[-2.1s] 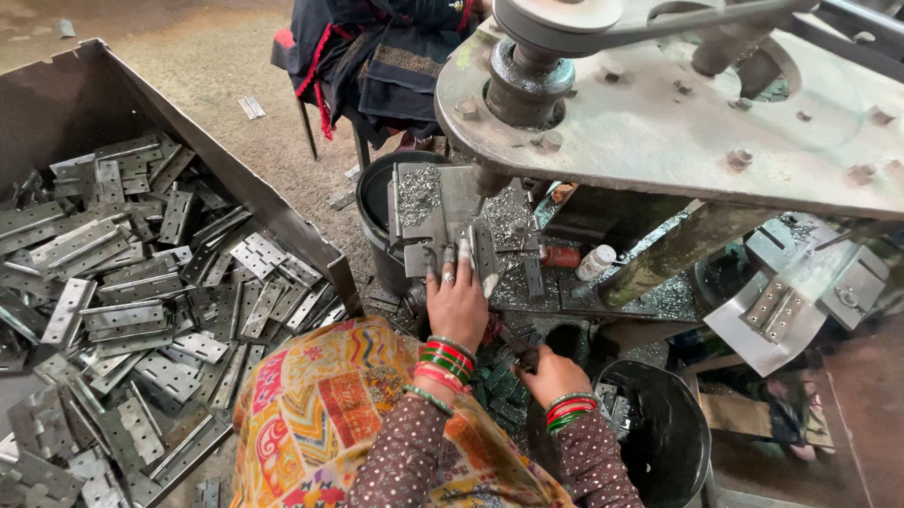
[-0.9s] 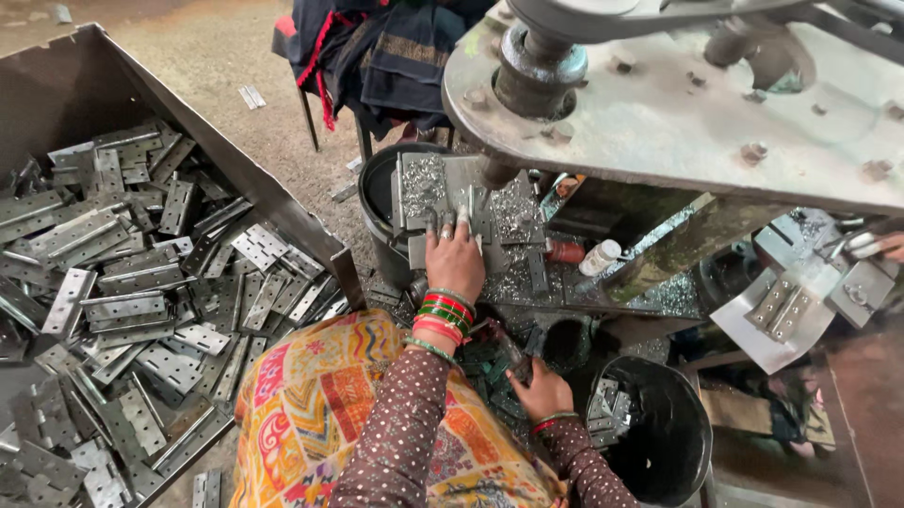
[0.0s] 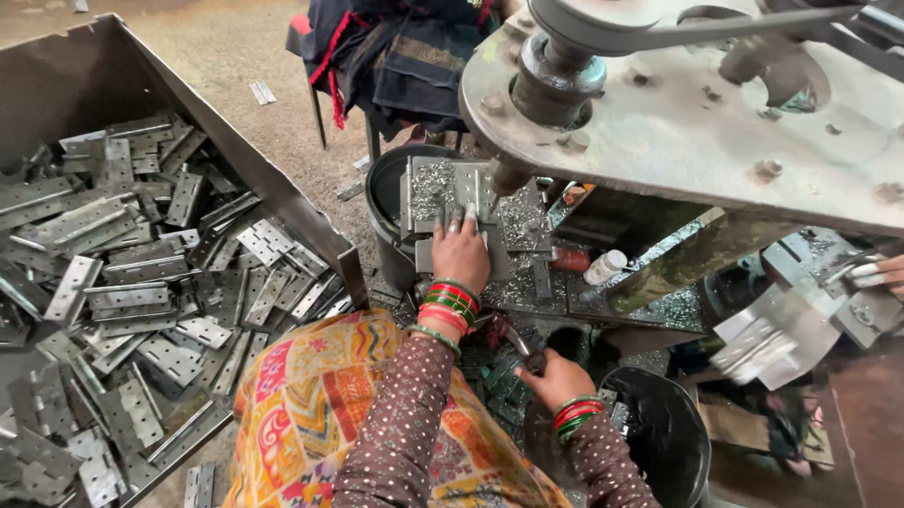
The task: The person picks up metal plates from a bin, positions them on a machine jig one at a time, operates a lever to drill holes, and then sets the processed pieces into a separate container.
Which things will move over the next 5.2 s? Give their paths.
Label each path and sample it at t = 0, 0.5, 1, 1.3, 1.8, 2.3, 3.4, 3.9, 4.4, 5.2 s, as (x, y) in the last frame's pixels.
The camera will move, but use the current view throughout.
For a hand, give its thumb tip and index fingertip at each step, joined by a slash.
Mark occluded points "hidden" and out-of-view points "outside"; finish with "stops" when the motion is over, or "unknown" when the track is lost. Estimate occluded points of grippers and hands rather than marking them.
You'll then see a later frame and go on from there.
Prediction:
steel hinge plate: hidden hidden (99, 413) (105, 404) (270, 257) (457, 241) (474, 233) (477, 217) (475, 215) (476, 192)
drill press lever handle: (528, 354) (525, 354) (533, 337) (535, 336) (532, 345) (526, 347) (518, 363) (528, 353) (524, 362) (528, 356)
left hand: (483, 236)/(476, 240) (477, 259)/(469, 259) (143, 404)/(115, 403) (127, 413)/(124, 412) (240, 303)/(234, 278) (474, 279)/(458, 254) (487, 259)/(475, 253) (483, 253)/(478, 248) (481, 258)/(475, 255) (483, 233)/(476, 238)
right hand: (520, 372)/(545, 365) (515, 367)/(538, 358) (523, 355)/(548, 356) (525, 353)/(547, 354) (522, 359)/(547, 349) (517, 366)/(543, 358) (507, 380)/(531, 383) (522, 374)/(549, 368) (513, 375)/(535, 370) (520, 371)/(547, 366)

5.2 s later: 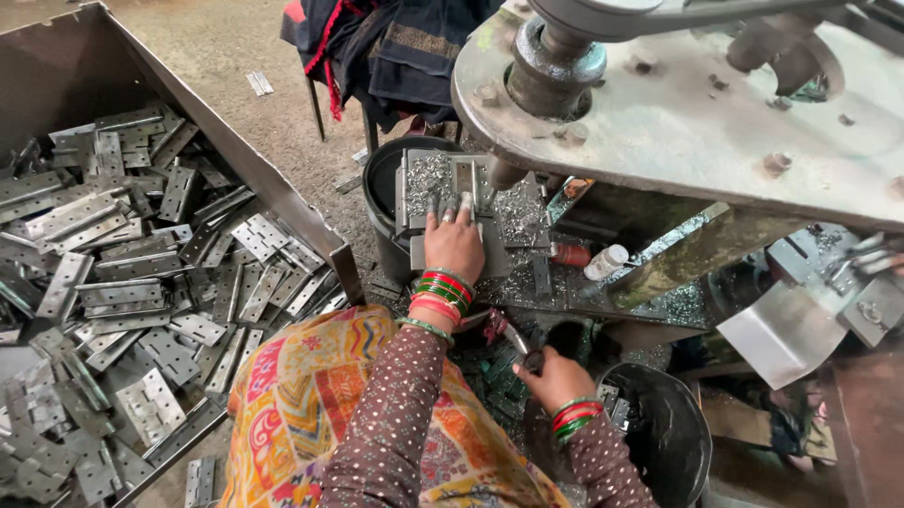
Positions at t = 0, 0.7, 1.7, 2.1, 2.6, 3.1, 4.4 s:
steel hinge plate: (470, 186) (478, 255) (456, 242) (472, 234) (473, 224) (475, 218) (475, 191)
left hand: (478, 228)/(471, 233) (492, 306)/(481, 284) (479, 283)/(459, 260) (493, 263)/(476, 251) (483, 260)/(475, 246) (486, 256)/(477, 249) (478, 234)/(474, 239)
right hand: (516, 368)/(544, 362) (513, 362)/(541, 354) (516, 362)/(545, 356) (516, 364)/(544, 358) (515, 367)/(542, 366) (509, 376)/(532, 375) (510, 376)/(530, 372)

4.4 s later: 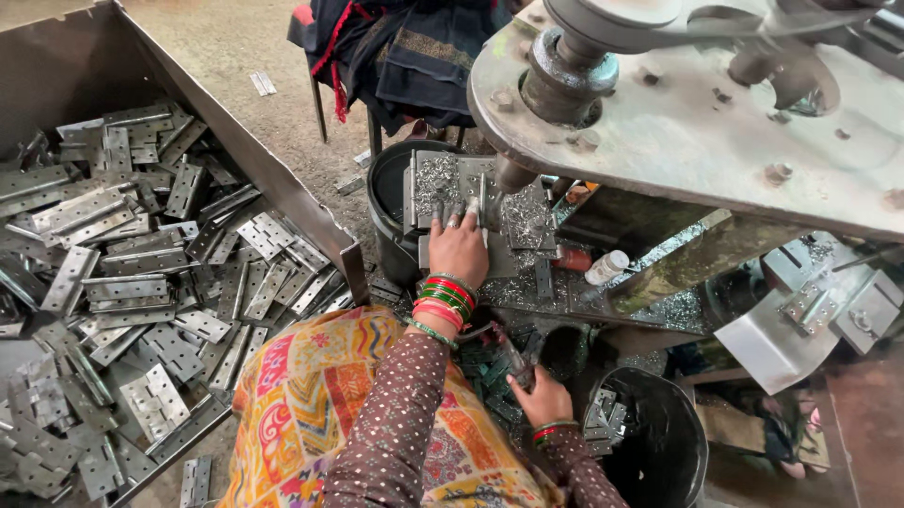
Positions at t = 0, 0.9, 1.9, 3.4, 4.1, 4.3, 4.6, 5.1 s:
steel hinge plate: (477, 193) (472, 167) stops
steel hinge plate: (155, 402) (155, 402) (230, 283) (476, 219) (474, 224) (474, 224) (479, 205) (477, 197)
drill press lever handle: (518, 367) (514, 349) (532, 345) (523, 358) (519, 358) (528, 357) (520, 362) (528, 355)
left hand: (480, 236)/(476, 241) (461, 259)/(458, 256) (219, 304)/(195, 285) (488, 261)/(478, 248) (485, 264)/(476, 257) (482, 256)/(476, 253) (482, 243)/(478, 243) (482, 230)/(476, 232)
right hand: (508, 378)/(528, 374) (504, 361)/(522, 357) (522, 359)/(541, 356) (513, 372)/(540, 371) (510, 370)/(528, 366) (513, 367)/(535, 364) (510, 376)/(534, 376) (518, 369)/(544, 362)

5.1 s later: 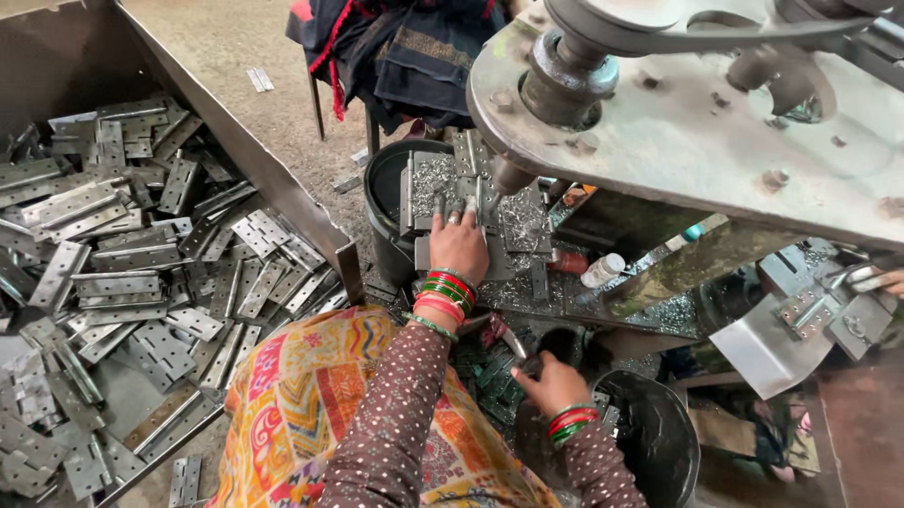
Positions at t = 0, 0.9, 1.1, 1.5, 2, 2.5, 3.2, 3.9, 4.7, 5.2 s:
steel hinge plate: (476, 200) (474, 186) (477, 205) (490, 274) (471, 245) (476, 238) (474, 230) (476, 216) (474, 194) (477, 187)
left hand: (480, 234)/(475, 236) (480, 226)/(476, 232) (483, 253)/(478, 259) (494, 310)/(493, 282) (485, 267)/(472, 234) (498, 262)/(478, 244) (485, 260)/(475, 239) (484, 247)/(478, 245) (479, 235)/(473, 235) (489, 232)/(479, 235)
right hand: (516, 374)/(542, 367) (507, 373)/(530, 374) (514, 370)/(536, 371) (513, 363)/(542, 361) (510, 366)/(537, 361) (513, 366)/(540, 364) (514, 371)/(539, 367) (512, 374)/(536, 368) (502, 379)/(523, 376) (509, 381)/(532, 377)

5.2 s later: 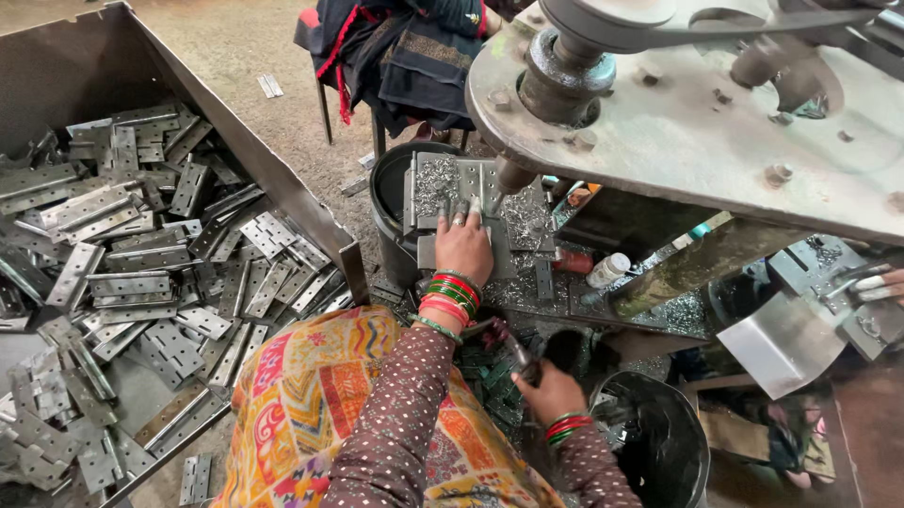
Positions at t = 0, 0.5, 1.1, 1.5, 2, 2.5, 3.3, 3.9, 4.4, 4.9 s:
steel hinge plate: hidden hidden (31, 411) (149, 313) (463, 237) (475, 253) (482, 226) (480, 215) stops
drill press lever handle: (524, 363) (531, 347) (537, 339) (545, 336) (534, 347) (530, 346) (536, 346) (533, 352) (530, 352) (521, 362)
left hand: (489, 232)/(480, 235) (391, 282)/(388, 274) (84, 420)/(47, 416) (160, 340)/(119, 316) (473, 273)/(472, 258) (472, 283)/(458, 263) (497, 259)/(483, 251) (489, 250)/(480, 240) (487, 246)/(480, 244) (488, 252)/(481, 251)
right hand: (512, 380)/(536, 376) (520, 363)/(535, 362) (509, 357)/(506, 350) (533, 354)/(554, 362) (521, 360)/(546, 355) (519, 358)/(543, 353) (523, 360)/(550, 358) (525, 368)/(548, 365) (518, 365)/(538, 366) (510, 375)/(530, 366)

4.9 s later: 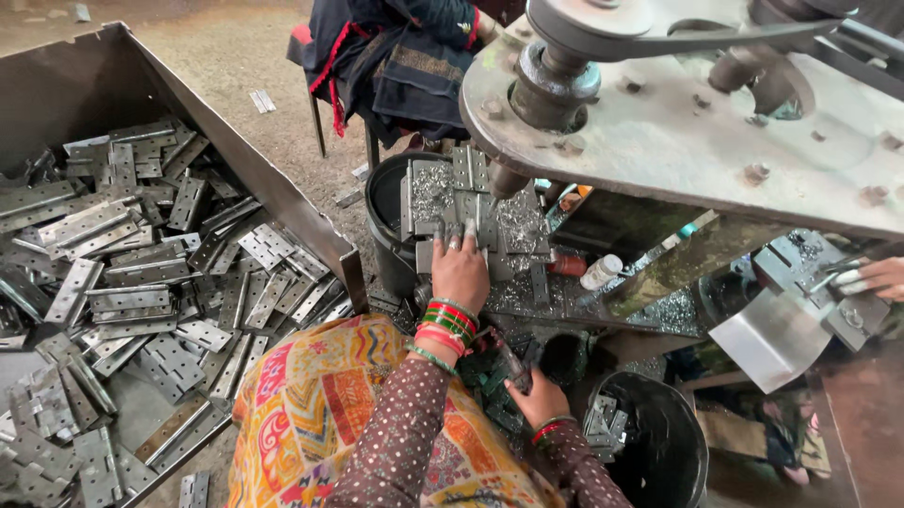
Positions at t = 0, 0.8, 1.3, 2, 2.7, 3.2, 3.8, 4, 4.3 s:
steel hinge plate: (475, 216) (471, 197) (470, 192) (481, 225) (481, 249) (474, 232) (472, 216) (472, 205) (470, 191)
drill press lever handle: (516, 368) (527, 355) (522, 363) (531, 354) (534, 355) (519, 366) (516, 369) (523, 358) (514, 368)
left hand: (481, 258)/(474, 258) (475, 246)/(471, 248) (478, 233)/(473, 240) (502, 263)/(501, 249) (492, 288)/(485, 269) (484, 266)/(478, 256) (481, 253)/(473, 250) (477, 246)/(471, 242) (476, 241)/(472, 238)
right hand: (505, 381)/(525, 372) (518, 370)/(545, 362) (514, 377)/(536, 376) (524, 367)/(549, 364) (525, 370)/(553, 357) (511, 377)/(531, 373) (507, 378)/(530, 377) (514, 375)/(538, 373) (505, 378)/(527, 374)

